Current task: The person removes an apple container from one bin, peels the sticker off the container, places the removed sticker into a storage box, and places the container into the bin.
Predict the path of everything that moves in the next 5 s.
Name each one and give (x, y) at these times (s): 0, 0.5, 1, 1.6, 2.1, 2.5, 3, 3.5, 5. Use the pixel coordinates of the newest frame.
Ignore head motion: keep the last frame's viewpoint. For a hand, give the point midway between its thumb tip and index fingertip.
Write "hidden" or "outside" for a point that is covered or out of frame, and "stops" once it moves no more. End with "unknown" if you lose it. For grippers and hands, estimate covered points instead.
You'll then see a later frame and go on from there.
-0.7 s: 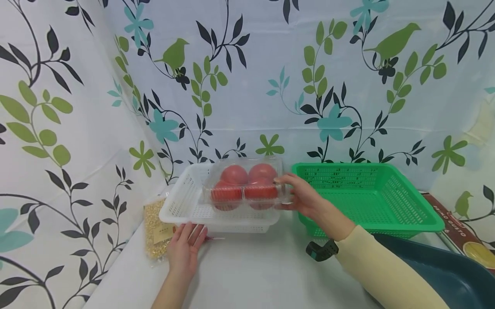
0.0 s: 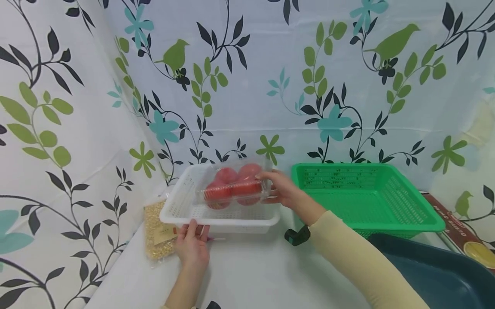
clear plastic container of red apples: (234, 185) (226, 190) (226, 192) (224, 192) (222, 192) (217, 192) stops
right hand: (255, 174) (245, 176) (243, 179) (243, 184) (242, 184) (241, 184) (246, 185) (248, 181) unknown

